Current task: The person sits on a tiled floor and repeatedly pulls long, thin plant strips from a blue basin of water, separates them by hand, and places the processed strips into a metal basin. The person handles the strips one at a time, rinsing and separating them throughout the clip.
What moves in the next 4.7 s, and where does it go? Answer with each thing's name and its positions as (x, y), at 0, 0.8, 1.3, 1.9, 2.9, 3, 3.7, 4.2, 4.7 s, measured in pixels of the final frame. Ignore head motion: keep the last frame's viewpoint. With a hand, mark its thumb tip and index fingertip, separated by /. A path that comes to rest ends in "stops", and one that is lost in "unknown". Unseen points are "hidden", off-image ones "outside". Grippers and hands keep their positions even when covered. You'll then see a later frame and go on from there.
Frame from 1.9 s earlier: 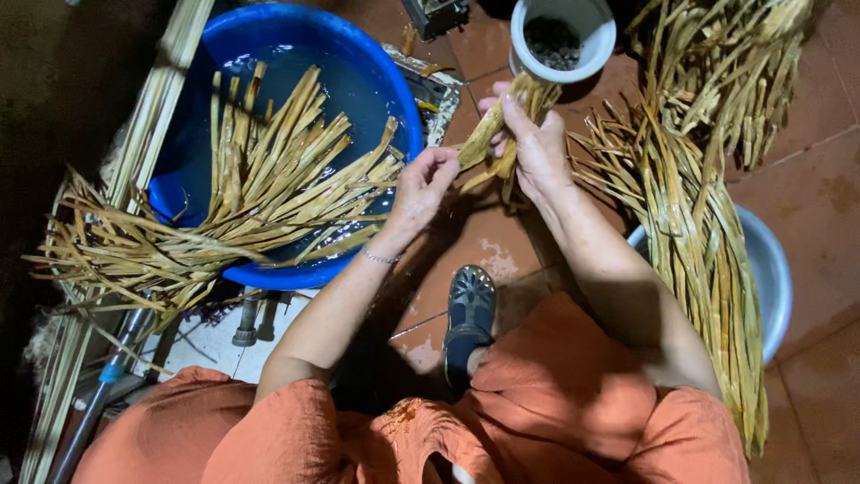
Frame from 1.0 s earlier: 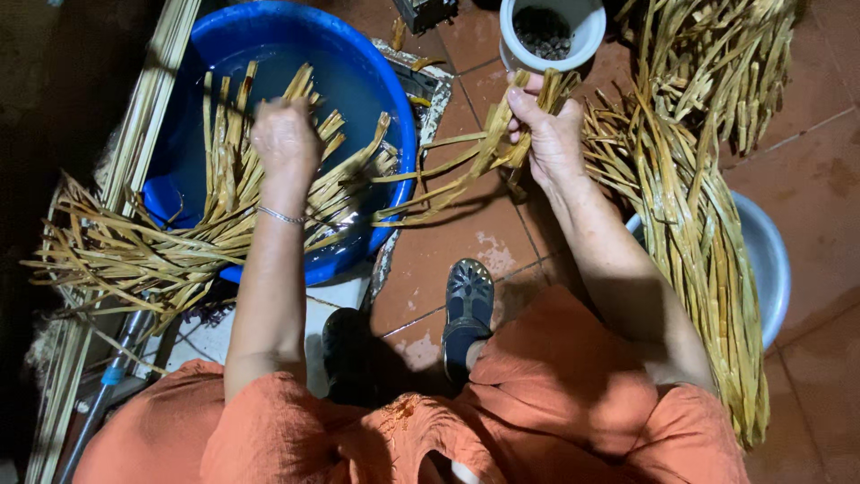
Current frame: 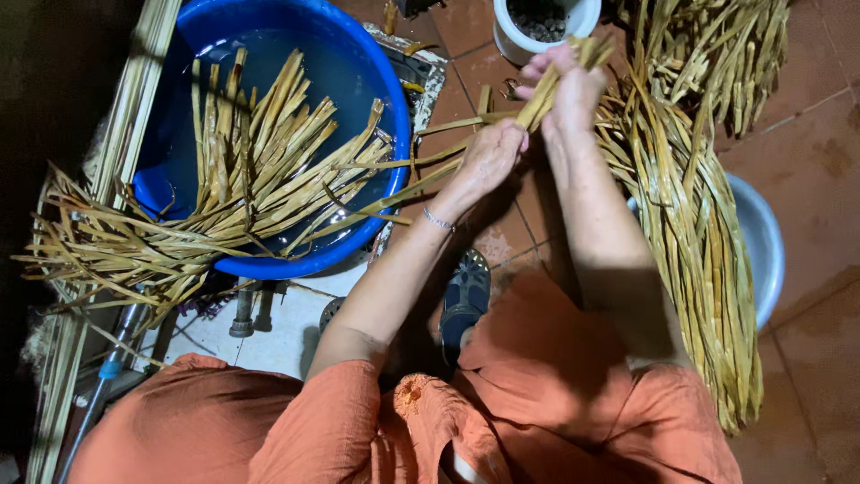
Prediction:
bundle of long yellow plant strips: (537, 105) (601, 127) (584, 98) (590, 128) (527, 168) (525, 168) (559, 137) (562, 140) (565, 143)
left hand: (517, 128)/(521, 146) (461, 221)/(455, 224) (344, 182)/(345, 164) (318, 119)/(311, 114) (517, 124)/(524, 129) (522, 122)/(526, 138) (524, 166)/(520, 186) (519, 192)/(514, 199) (517, 199)/(503, 203)
right hand: (560, 45)/(550, 51) (740, 55)/(728, 58) (699, 69)/(687, 76) (666, 33)/(651, 51) (535, 92)/(510, 89) (538, 93)/(514, 97) (626, 46)/(604, 59) (655, 56)/(654, 56) (687, 47)/(678, 56)

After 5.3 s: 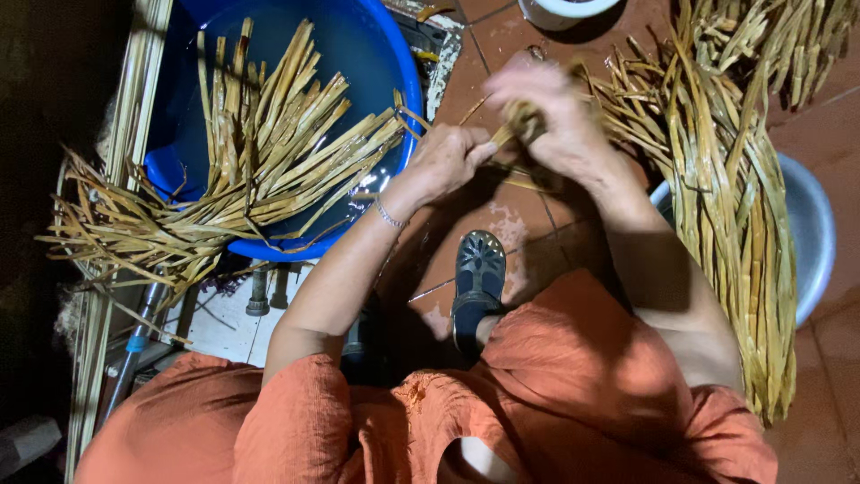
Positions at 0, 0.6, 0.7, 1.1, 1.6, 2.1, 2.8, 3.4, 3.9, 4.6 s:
bundle of long yellow plant strips: (517, 128) (476, 143) (476, 146) (491, 139) (490, 142) (501, 152) (505, 145) (534, 157) (557, 125) (545, 125)
left hand: (495, 146)/(491, 146) (419, 141)/(412, 117) (415, 134)/(418, 118) (435, 141)/(438, 144) (438, 139)/(436, 140) (483, 163)/(485, 132) (486, 128)/(481, 127) (487, 200)/(504, 186) (416, 215)/(416, 198) (530, 113)/(520, 118)
right hand: (507, 114)/(500, 101) (511, 162)/(479, 139) (510, 160)/(483, 139) (501, 145)/(483, 119) (505, 148)/(487, 134) (498, 153)/(496, 131) (501, 139)/(496, 128) (560, 76)/(527, 86) (624, 51)/(614, 36) (571, 64)/(550, 72)

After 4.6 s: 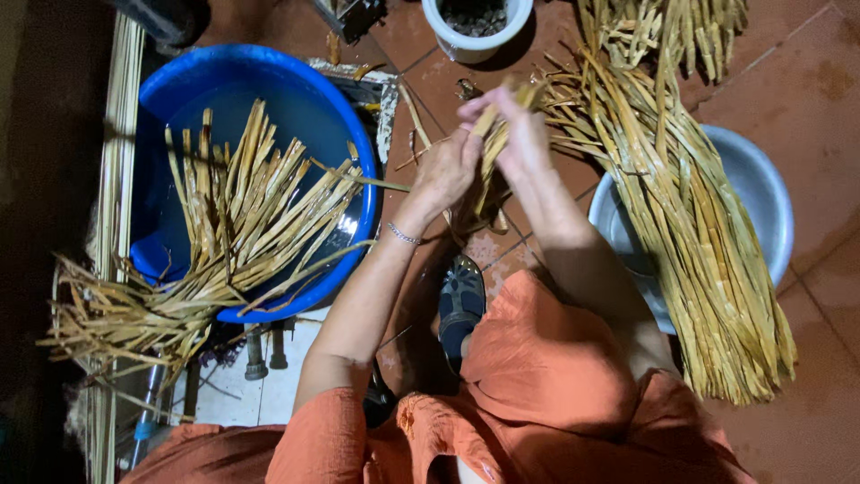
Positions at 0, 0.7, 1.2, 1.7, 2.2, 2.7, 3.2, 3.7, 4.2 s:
bundle of long yellow plant strips: (494, 145) (539, 137) (606, 125) (561, 120) (526, 132) (494, 173) (471, 152) (501, 131) (511, 126)
left hand: (478, 137)/(471, 142) (499, 190)/(494, 192) (452, 254)/(445, 254) (367, 223)/(366, 223) (334, 201)/(335, 195) (350, 150)/(354, 148) (446, 145)/(446, 130) (477, 144)/(476, 149) (478, 174)/(476, 175)
right hand: (506, 89)/(489, 97) (650, 61)/(625, 68) (800, 38)/(764, 47) (704, 35)/(682, 48) (568, 79)/(557, 79) (474, 104)/(476, 115) (458, 106)/(449, 105) (518, 70)/(503, 86) (581, 43)/(569, 59)

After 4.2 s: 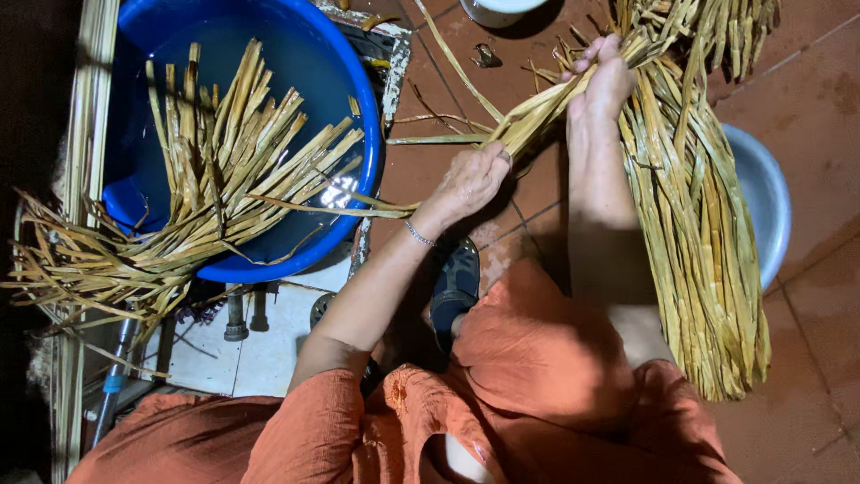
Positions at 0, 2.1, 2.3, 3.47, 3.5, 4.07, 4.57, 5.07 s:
bundle of long yellow plant strips: (537, 114) (582, 119) (535, 145) (543, 115) (542, 115) (588, 118) (614, 117) (588, 110)
left hand: (501, 161)/(498, 162) (291, 160)/(282, 163) (353, 118)/(357, 125) (494, 166)/(491, 171) (492, 170)/(489, 174) (399, 191)/(403, 193) (368, 166)/(368, 142) (335, 153)/(329, 160)
right hand: (619, 34)/(604, 50) (719, 21)/(694, 19) (567, 58)/(546, 65) (622, 45)/(612, 48) (630, 44)/(619, 48) (753, 45)/(732, 52) (754, 73)/(734, 87) (703, 28)/(684, 31)

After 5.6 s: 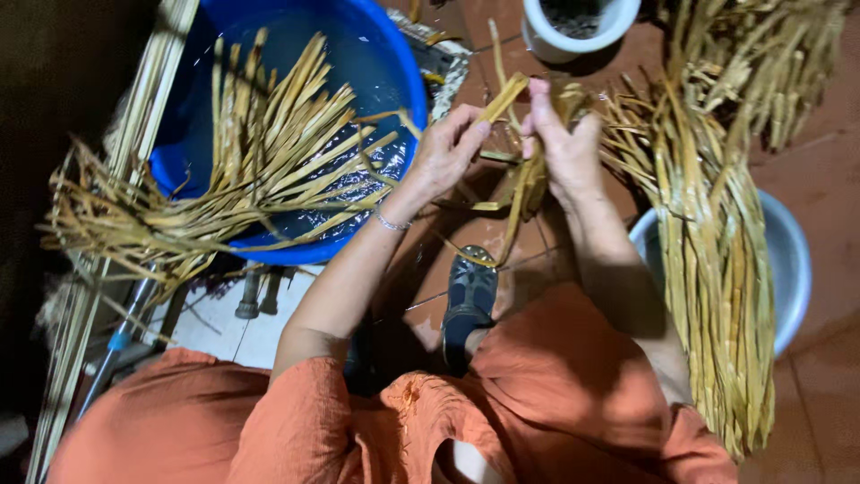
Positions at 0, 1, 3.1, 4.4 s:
bundle of long yellow plant strips: (535, 155) (577, 159) hidden (575, 162)
left hand: (485, 126)/(486, 123) (549, 188)/(547, 192) (369, 142)/(361, 137) (521, 210)/(512, 209)
right hand: (541, 95)/(527, 93) (640, 105)/(641, 107) unknown

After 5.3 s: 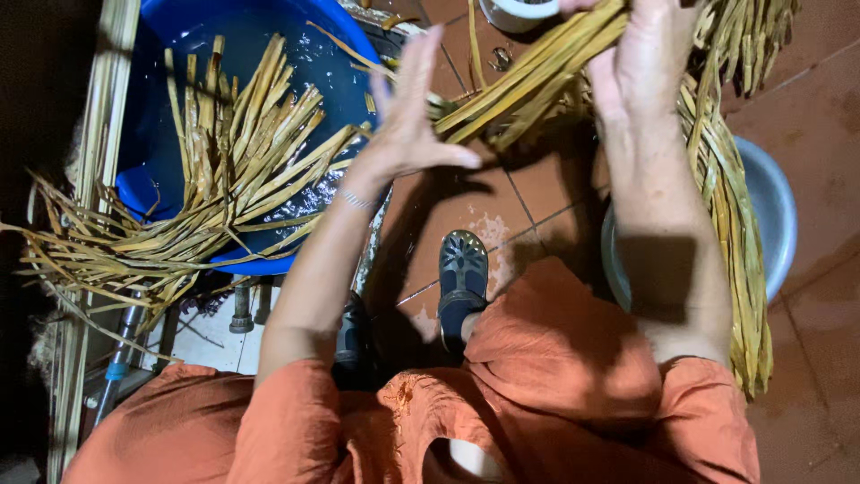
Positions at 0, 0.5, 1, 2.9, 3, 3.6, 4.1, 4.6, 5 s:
bundle of long yellow plant strips: (501, 61) (472, 23) (310, 22) (813, 150) (772, 183) (739, 145) stops
left hand: (472, 170)/(428, 43) (421, 107)/(419, 45) (217, 69)/(213, 48) outside (644, 16)/outside (439, 19)/outside (405, 18)/outside (312, 33)/outside (316, 106)/(301, 90)

